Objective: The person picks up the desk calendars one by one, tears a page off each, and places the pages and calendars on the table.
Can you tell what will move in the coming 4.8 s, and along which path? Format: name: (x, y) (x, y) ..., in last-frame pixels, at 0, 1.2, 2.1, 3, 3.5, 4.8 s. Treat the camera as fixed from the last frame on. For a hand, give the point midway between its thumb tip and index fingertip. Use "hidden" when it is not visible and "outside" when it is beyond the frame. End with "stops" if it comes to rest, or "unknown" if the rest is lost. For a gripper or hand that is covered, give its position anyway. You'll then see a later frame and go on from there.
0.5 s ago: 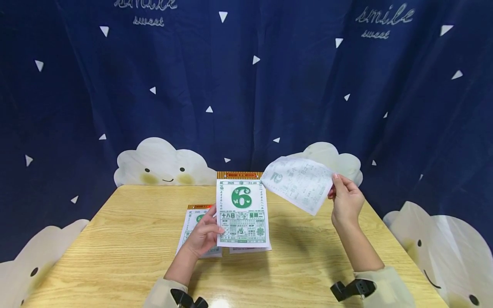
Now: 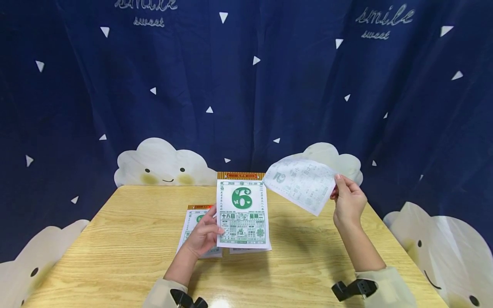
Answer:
tear-off calendar with green 6: (243, 212) (241, 212) (234, 210) (223, 209) (212, 206) hidden
calendar page with green 5: (302, 182) (304, 185) (310, 192) (292, 218) (297, 219) (299, 224)
left hand: (227, 215) (226, 215) (220, 214) (208, 215) (198, 213) unknown
right hand: (337, 175) (340, 175) (337, 176) (297, 214) (290, 230) (286, 240)

